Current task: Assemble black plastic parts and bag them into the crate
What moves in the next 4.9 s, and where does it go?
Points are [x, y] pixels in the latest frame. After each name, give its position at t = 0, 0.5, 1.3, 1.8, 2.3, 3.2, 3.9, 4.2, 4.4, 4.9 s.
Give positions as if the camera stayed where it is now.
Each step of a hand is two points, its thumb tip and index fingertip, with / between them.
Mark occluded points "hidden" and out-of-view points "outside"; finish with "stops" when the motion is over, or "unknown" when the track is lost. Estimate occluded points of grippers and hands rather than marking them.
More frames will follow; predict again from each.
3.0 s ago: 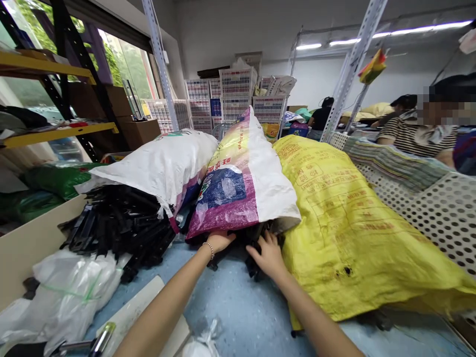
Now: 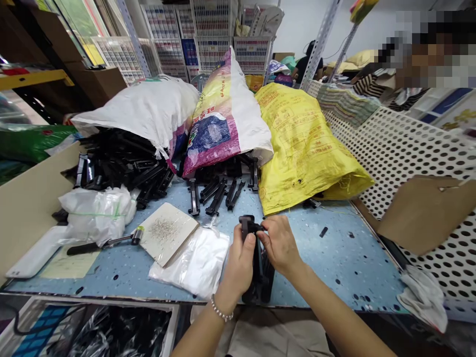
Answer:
black plastic bracket: hidden hidden hidden hidden hidden hidden hidden [232, 192] [234, 192] [239, 243]
left hand: [250, 233]/[251, 226] [240, 225]/[242, 227] [236, 213]/[243, 212] [242, 221]/[238, 221] [243, 233]/[228, 219] unknown
right hand: [263, 232]/[261, 229] [248, 255]/[252, 261] [257, 218]/[251, 224] [251, 235]/[246, 241] [250, 254]/[243, 263] [251, 270]/[249, 277] [279, 241]/[275, 236] [228, 205]/[230, 196] [234, 208]/[228, 200] [248, 216]/[248, 225]

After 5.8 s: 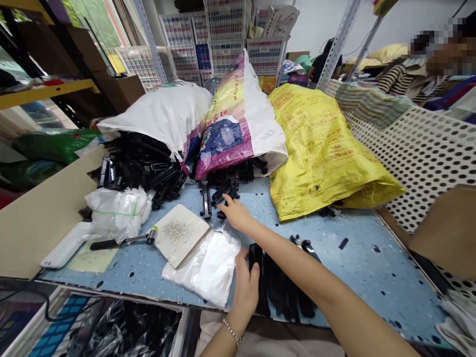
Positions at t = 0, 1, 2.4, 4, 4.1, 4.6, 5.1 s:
black plastic bracket: [227, 201] [249, 285] hidden hidden hidden hidden hidden
pair of black plastic parts: hidden hidden [247, 271] [241, 266] [229, 287] [211, 282] hidden
pair of black plastic parts: hidden hidden [263, 264] [263, 264] [263, 264] [263, 264] [258, 273]
left hand: [256, 265]/[250, 251] [252, 251]/[248, 240] [233, 270]/[230, 256] [197, 268]/[209, 246] [196, 270]/[208, 243] [213, 343]/[238, 304] [108, 356]/[117, 355]
right hand: [229, 209]/[221, 206] [260, 254]/[254, 246] [251, 312]/[248, 286] [248, 275]/[232, 283] [246, 289]/[227, 309] [219, 336]/[211, 303] [260, 249]/[249, 254]

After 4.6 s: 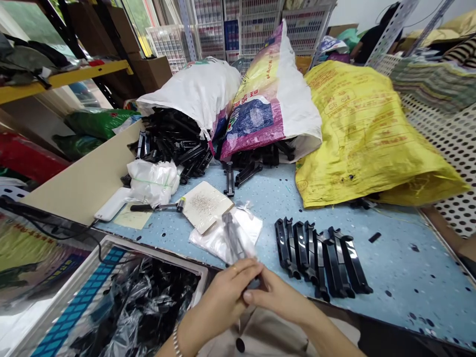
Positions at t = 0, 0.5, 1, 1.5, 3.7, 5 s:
pair of black plastic parts: [287, 247] [280, 250] [283, 227] [261, 212] hidden hidden
pair of black plastic parts: [306, 251] [306, 251] [306, 251] [306, 251] [299, 256] [262, 234]
left hand: [239, 297]/[264, 269] [146, 294]/[152, 295] [244, 238]/[240, 242] [238, 238]/[239, 239] [158, 278]/[162, 278] [235, 249]/[240, 250]
right hand: [245, 292]/[236, 266] [283, 230]/[271, 233] [281, 236]/[274, 232] [260, 224]/[256, 224] [304, 231]/[286, 232] [259, 250]/[255, 249]

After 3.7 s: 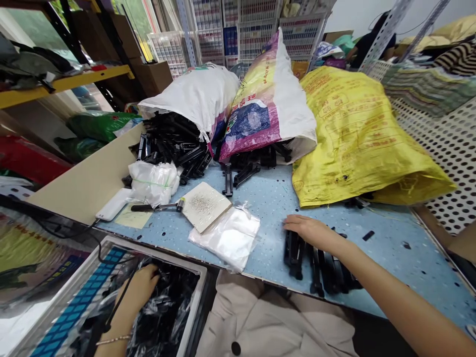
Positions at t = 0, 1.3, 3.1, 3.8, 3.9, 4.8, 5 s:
pair of black plastic parts: [295, 252] [258, 230] hidden hidden hidden hidden hidden
pair of black plastic parts: [322, 271] [322, 271] [312, 257] [290, 237] [284, 227] [251, 245] [242, 241]
small clear plastic bag: hidden hidden [230, 237] [234, 236] [233, 237] [234, 236] [240, 238]
left hand: [158, 274]/[162, 275] [233, 245]/[238, 247] unknown
right hand: [299, 229]/[282, 230] [256, 246]/[252, 246] [320, 264]/[319, 253] [292, 246]/[287, 248] [285, 237]/[281, 239] [256, 254]/[247, 258] [248, 250]/[246, 254]

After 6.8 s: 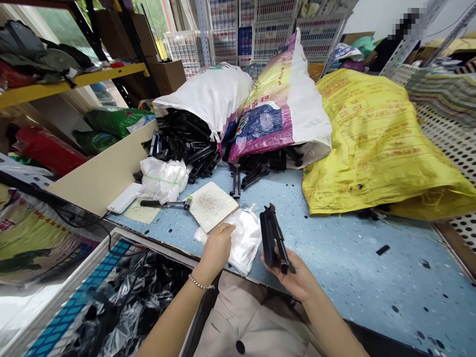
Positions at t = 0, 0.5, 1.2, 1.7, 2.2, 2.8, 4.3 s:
black plastic bracket: [236, 181] [236, 181] [236, 181] [236, 181] [238, 176] [292, 236] hidden
pair of black plastic parts: [274, 238] [259, 262] [203, 292] hidden hidden hidden hidden
small clear plastic bag: [238, 239] [237, 238] [229, 268] hidden hidden hidden hidden
left hand: [227, 240]/[238, 232] [221, 239]/[235, 233] [218, 315]/[239, 298] [158, 275]/[156, 272] [247, 185]/[240, 177] [303, 221]/[306, 219] [289, 206]/[284, 205]
right hand: [276, 250]/[268, 248] [267, 272]/[253, 273] [259, 285]/[249, 272] [269, 266]/[263, 261] [288, 239]/[284, 238] [316, 217]/[309, 216] [292, 201]/[290, 204]

